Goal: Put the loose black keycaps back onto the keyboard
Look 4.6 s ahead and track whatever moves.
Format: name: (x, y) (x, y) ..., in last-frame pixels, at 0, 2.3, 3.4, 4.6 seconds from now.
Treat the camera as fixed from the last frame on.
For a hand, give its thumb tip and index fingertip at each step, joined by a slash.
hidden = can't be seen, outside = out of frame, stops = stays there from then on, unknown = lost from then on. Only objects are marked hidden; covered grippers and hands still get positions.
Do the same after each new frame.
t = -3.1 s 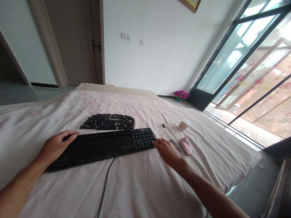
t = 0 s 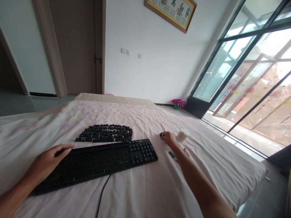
black keycap: (161, 135) (156, 153) hidden hidden
left hand: (71, 149)/(73, 148) (72, 150)/(72, 148) (71, 150)/(72, 148) (70, 147)/(74, 138)
right hand: (163, 137)/(161, 133) (157, 159)/(154, 152) (164, 166)/(153, 154) (152, 144)/(152, 138)

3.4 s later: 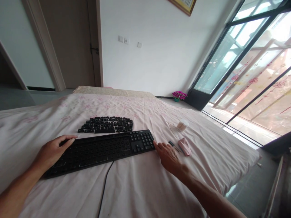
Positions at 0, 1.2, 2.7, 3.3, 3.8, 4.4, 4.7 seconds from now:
left hand: (75, 140)/(76, 138) (74, 137)/(77, 129) (65, 130)/(68, 126) (69, 133)/(73, 132) (75, 136)/(79, 134) stops
right hand: (164, 153)/(153, 143) (153, 134)/(153, 128) (157, 130)/(155, 128) (155, 131)/(154, 128) stops

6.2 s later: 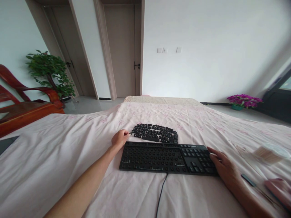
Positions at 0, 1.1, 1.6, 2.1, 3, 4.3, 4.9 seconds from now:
black keycap: (129, 134) (126, 159) (125, 160) (123, 163) hidden hidden hidden
black keycap: hidden hidden hidden hidden hidden (140, 123) (131, 124)
left hand: (130, 134)/(129, 135) (126, 161)/(125, 158) (125, 161)/(124, 159) (120, 153)/(121, 153) (121, 152)/(123, 149) (121, 149)/(124, 147) (119, 142)/(120, 141)
right hand: (211, 155)/(208, 149) (131, 162)/(125, 160) (129, 162)/(124, 160) (125, 165)/(123, 162) (144, 137)/(142, 135) (141, 123)/(140, 123) (132, 124)/(132, 124)

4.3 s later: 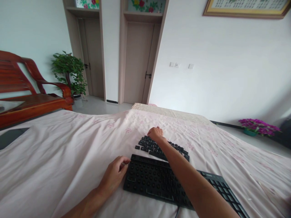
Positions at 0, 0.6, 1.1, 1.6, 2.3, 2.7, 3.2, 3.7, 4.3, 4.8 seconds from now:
black keycap: (149, 135) (141, 135) (137, 149) (137, 150) (132, 156) (132, 157) hidden hidden hidden hidden
left hand: (128, 164)/(131, 162) (128, 156)/(128, 154) (136, 146)/(136, 147) (131, 147)/(132, 149) (127, 157)/(132, 155) stops
right hand: (149, 135)/(149, 135) (141, 135)/(141, 135) (138, 147)/(137, 148) (138, 152)/(136, 151) (135, 156)/(135, 158) (136, 156)/(134, 160) (136, 160)/(134, 160) (135, 158)/(134, 159) (133, 162)/(132, 161) (149, 146)/(144, 144)

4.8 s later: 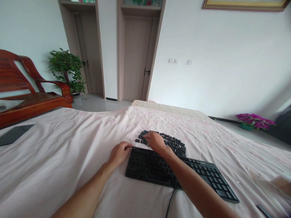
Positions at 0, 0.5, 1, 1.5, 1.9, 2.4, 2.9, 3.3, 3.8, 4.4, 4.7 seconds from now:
black keycap: hidden (151, 130) (145, 129) (133, 141) (133, 140) (142, 144) (141, 149) stops
left hand: (128, 148)/(132, 147) (128, 148)/(133, 147) (130, 143)/(132, 142) (132, 139)/(131, 141) (132, 139)/(132, 140) (132, 140)/(132, 142) (133, 146)/(134, 145) stops
right hand: (148, 138)/(144, 137) (153, 129)/(152, 130) (146, 128)/(145, 129) (133, 139)/(131, 140) (134, 140)/(134, 141) (143, 143)/(141, 144) (143, 148)/(143, 152) (143, 149)/(143, 153) (142, 154)/(140, 154) (143, 153)/(142, 154) (142, 150)/(143, 153)

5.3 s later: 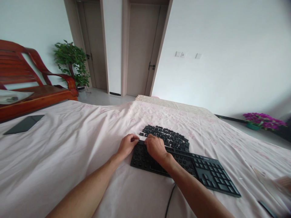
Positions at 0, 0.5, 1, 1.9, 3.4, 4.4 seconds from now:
black keycap: hidden hidden hidden (157, 126) (148, 144) (149, 144)
left hand: (137, 140)/(139, 139) (138, 141)/(139, 140) (138, 141)/(140, 140) (138, 142)/(145, 142) stops
right hand: (147, 142)/(147, 146) (146, 148)/(144, 148) (163, 130)/(159, 128) (159, 124)/(157, 125) (150, 143)/(150, 146) (153, 147)/(149, 148)

